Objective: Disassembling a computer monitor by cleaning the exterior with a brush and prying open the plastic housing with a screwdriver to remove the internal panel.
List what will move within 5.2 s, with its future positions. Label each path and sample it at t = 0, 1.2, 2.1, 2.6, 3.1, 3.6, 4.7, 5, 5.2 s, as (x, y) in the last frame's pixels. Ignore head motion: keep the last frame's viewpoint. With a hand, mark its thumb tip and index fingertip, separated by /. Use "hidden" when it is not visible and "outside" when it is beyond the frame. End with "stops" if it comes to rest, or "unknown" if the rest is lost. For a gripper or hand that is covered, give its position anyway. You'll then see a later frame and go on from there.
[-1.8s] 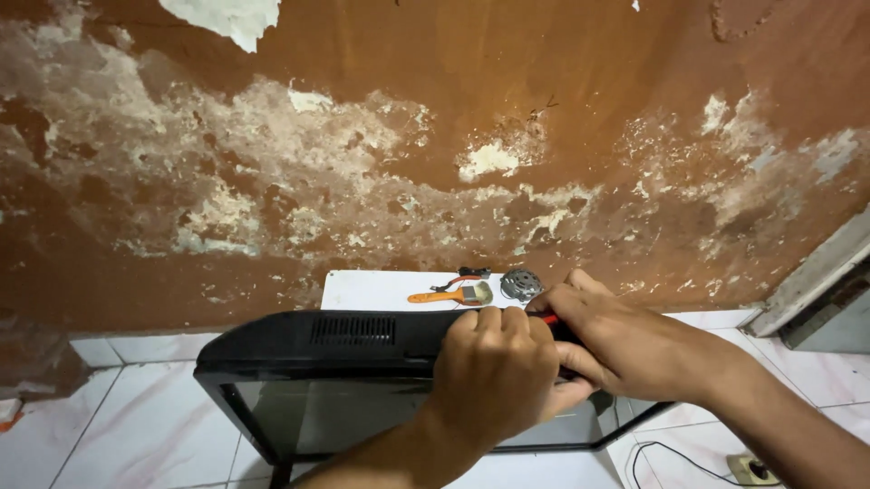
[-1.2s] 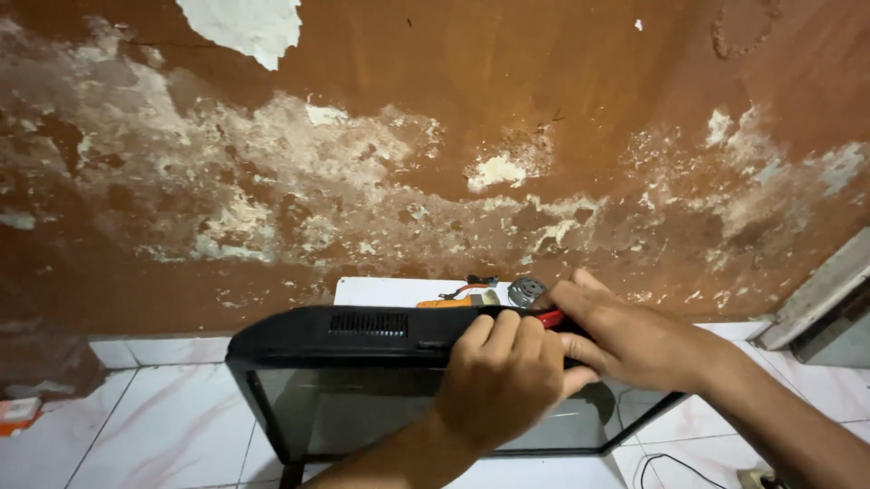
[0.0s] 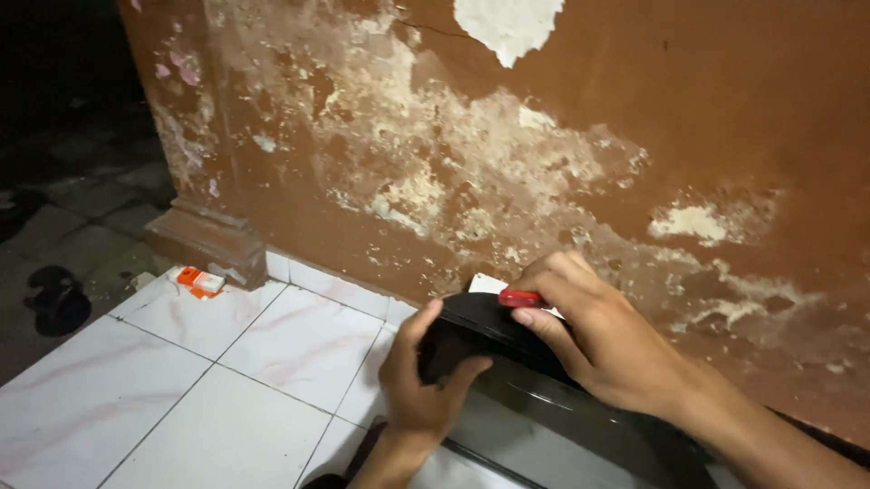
red-handled screwdriver: (522, 299) (547, 342) (560, 283) (520, 241) (600, 311) (620, 404) (535, 292) (580, 258) (718, 354)
black plastic monitor back cover: (666, 387) (623, 367) (627, 373) (622, 390) (667, 398) (674, 398) (643, 392) (664, 397) (671, 392)
monitor panel with black bezel: (612, 441) (575, 442) (578, 432) (582, 448) (606, 468) (610, 475) (592, 470) (609, 471) (609, 465)
left hand: (490, 360)/(437, 308) (449, 334)/(434, 311) (449, 318)/(422, 317) (449, 324)/(426, 322) (448, 328)/(432, 327) (452, 328)/(435, 327) (447, 317)/(427, 317) (448, 316)/(432, 314) (451, 316)/(437, 315)
right hand: (522, 316)/(512, 306) (494, 333)/(505, 312) (503, 316)/(516, 303) (488, 292)/(495, 280) (547, 345)/(568, 339) (559, 385)/(570, 377) (491, 318)/(497, 316) (515, 307)/(534, 315) (630, 377)/(650, 375)

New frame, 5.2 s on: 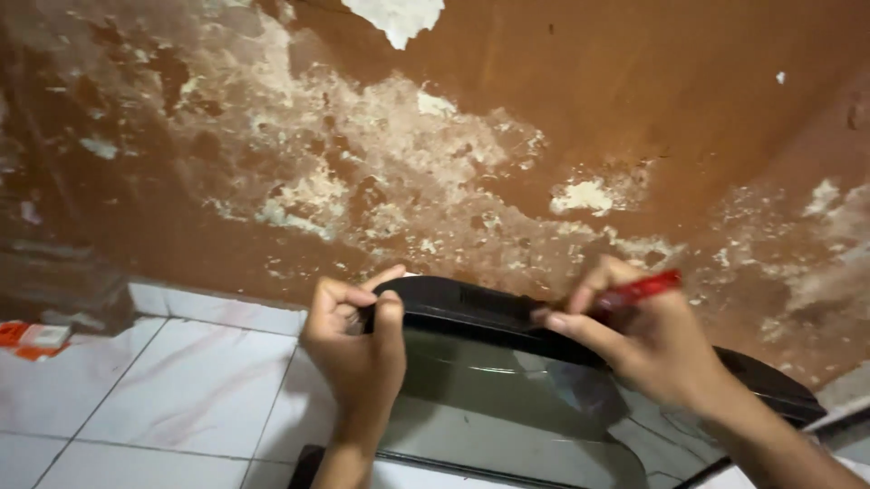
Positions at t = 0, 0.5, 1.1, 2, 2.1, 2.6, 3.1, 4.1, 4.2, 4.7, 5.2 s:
red-handled screwdriver: (628, 292) (654, 387) (631, 301) (610, 276) (632, 331) (594, 338) (619, 387) (604, 407) (602, 410) (631, 414) (609, 454)
black plastic monitor back cover: (598, 333) (591, 323) stops
left hand: (387, 304)/(372, 305) (385, 302)/(373, 304) (391, 306)/(378, 308) (384, 303)/(370, 308) (382, 305)/(367, 306) (390, 303)/(371, 307) (389, 307)/(372, 309) (391, 310)/(369, 317) (391, 310)/(369, 317) (388, 310)/(365, 313) (392, 319)/(370, 323)
right hand: (561, 328)/(577, 322) (578, 358)/(613, 374) (559, 329)/(577, 346) (548, 316)/(566, 321) (554, 342)/(574, 342) (552, 345)/(569, 345) (575, 390)/(583, 373) (548, 401)/(557, 370) (544, 386)/(557, 373) (561, 392)/(582, 393) (543, 363)/(573, 390)

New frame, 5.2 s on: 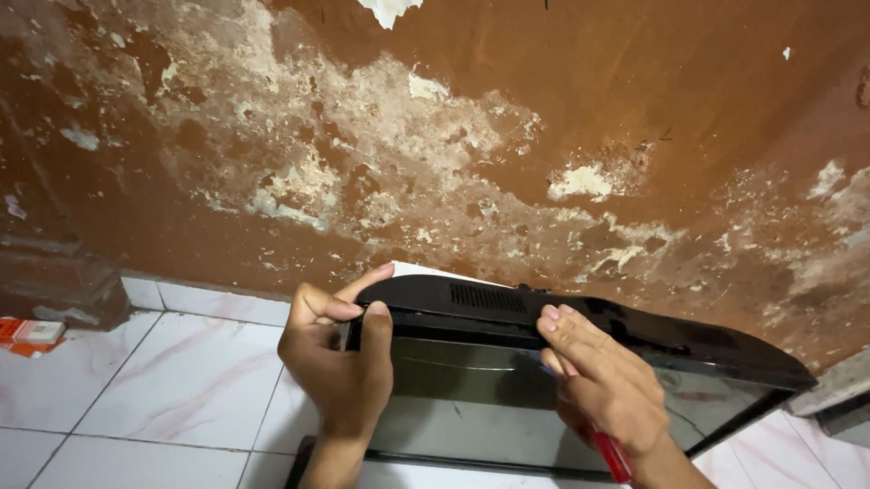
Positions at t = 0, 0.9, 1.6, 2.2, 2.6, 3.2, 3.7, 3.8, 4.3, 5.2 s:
red-handled screwdriver: (606, 451) (807, 386) (849, 472) (865, 426) (819, 444) (801, 451) (817, 481) (816, 486) outside outside
black plastic monitor back cover: (582, 312) (603, 322) (592, 318) (609, 317) (586, 316) (594, 309) (595, 317) (592, 316) (657, 361) (538, 416)
monitor panel with black bezel: (537, 407) (603, 413) (615, 410) (627, 411) (593, 408) (648, 406) (679, 427) (674, 426) (639, 447) outside
left hand: (378, 316)/(354, 321) (376, 316)/(351, 323) (298, 302)/(292, 297) (337, 284)/(329, 290) (502, 300)/(500, 260) (796, 362)/(779, 338) (815, 384)/(787, 352) (814, 384)/(784, 351) (633, 391)/(589, 345) outside/(522, 433)
right hand: (537, 358)/(569, 384) (802, 400)/(801, 363) (832, 435)/(844, 398) (838, 402)/(819, 383) (796, 421)/(838, 403) (774, 417)/(833, 383) (791, 443)/(845, 429) (789, 444)/(842, 429) (785, 481)/(822, 449) outside

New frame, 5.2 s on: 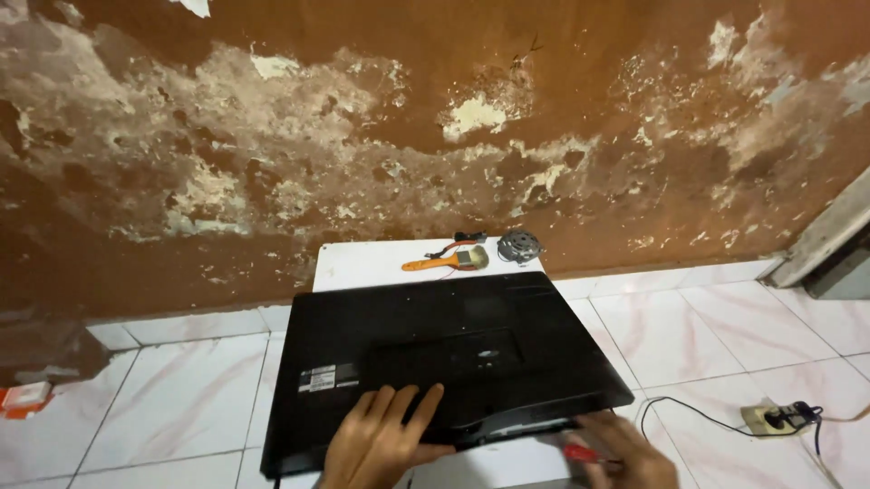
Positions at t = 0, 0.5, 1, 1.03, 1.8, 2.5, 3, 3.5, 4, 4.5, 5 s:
red-handled screwdriver: (582, 454) outside outside (459, 488) outside hidden hidden outside (496, 400) (478, 326) (476, 317)
black plastic monitor back cover: (442, 364) (437, 358) (439, 328) (440, 322) (414, 221) (419, 208) stops
monitor panel with black bezel: (469, 437) (518, 426) (437, 381) stops
left hand: (451, 442)/(433, 383) (449, 437)/(432, 380) (459, 393)/(430, 317) (459, 382)/(425, 305) (419, 184)/(403, 154) (385, 155)/(392, 113) (390, 335)/(358, 300) (359, 412)/(304, 380) (363, 418)/(307, 380) (346, 419)/(305, 392) (330, 418)/(308, 403)
right hand: (583, 455)/(577, 427) (454, 467)/(450, 446) (459, 467)/(447, 432) (459, 468)/(447, 431) (445, 474)/(441, 438) (450, 454)/(448, 448) (449, 478)/(446, 445) outside/(452, 457) (504, 397)/(488, 377) (483, 328)/(486, 316) (492, 320)/(488, 312)

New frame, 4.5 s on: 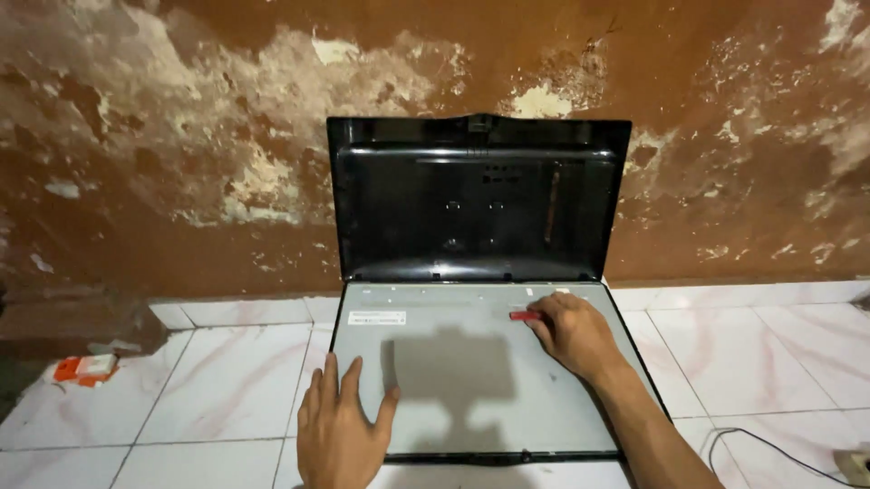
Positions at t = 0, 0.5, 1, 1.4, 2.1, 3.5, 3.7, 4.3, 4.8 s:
red-handled screwdriver: (526, 316) (524, 307) (525, 312) (527, 308) (523, 325) (477, 458) (478, 463) (456, 463) (463, 488)
left hand: (393, 393)/(355, 363) (378, 389)/(358, 373) (376, 389)/(359, 373) (415, 456)/(392, 408) (355, 452)/(307, 400) (360, 464)/(311, 404) stops
right hand: (531, 319)/(535, 307) (541, 311)/(537, 303) (544, 313)/(539, 304) (545, 313)/(542, 303) (518, 342)/(521, 324) (483, 470)/(482, 456) (484, 474)/(482, 460) (480, 469)/(467, 462) (471, 461)/(476, 466)

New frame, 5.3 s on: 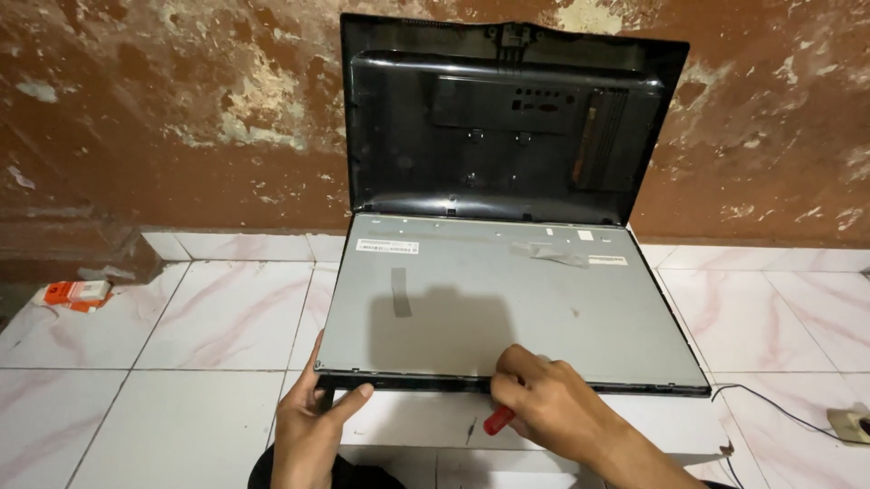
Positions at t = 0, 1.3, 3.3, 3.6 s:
red-handled screwdriver: (499, 420) (513, 461) (672, 412) (668, 413)
left hand: (367, 399)/(328, 335) (329, 389)/(360, 364) (287, 382)/(303, 361) (327, 403)/(342, 374)
right hand: (507, 408)/(508, 400) (519, 425)/(519, 399) (657, 415)/(679, 395) (651, 416)/(680, 397)

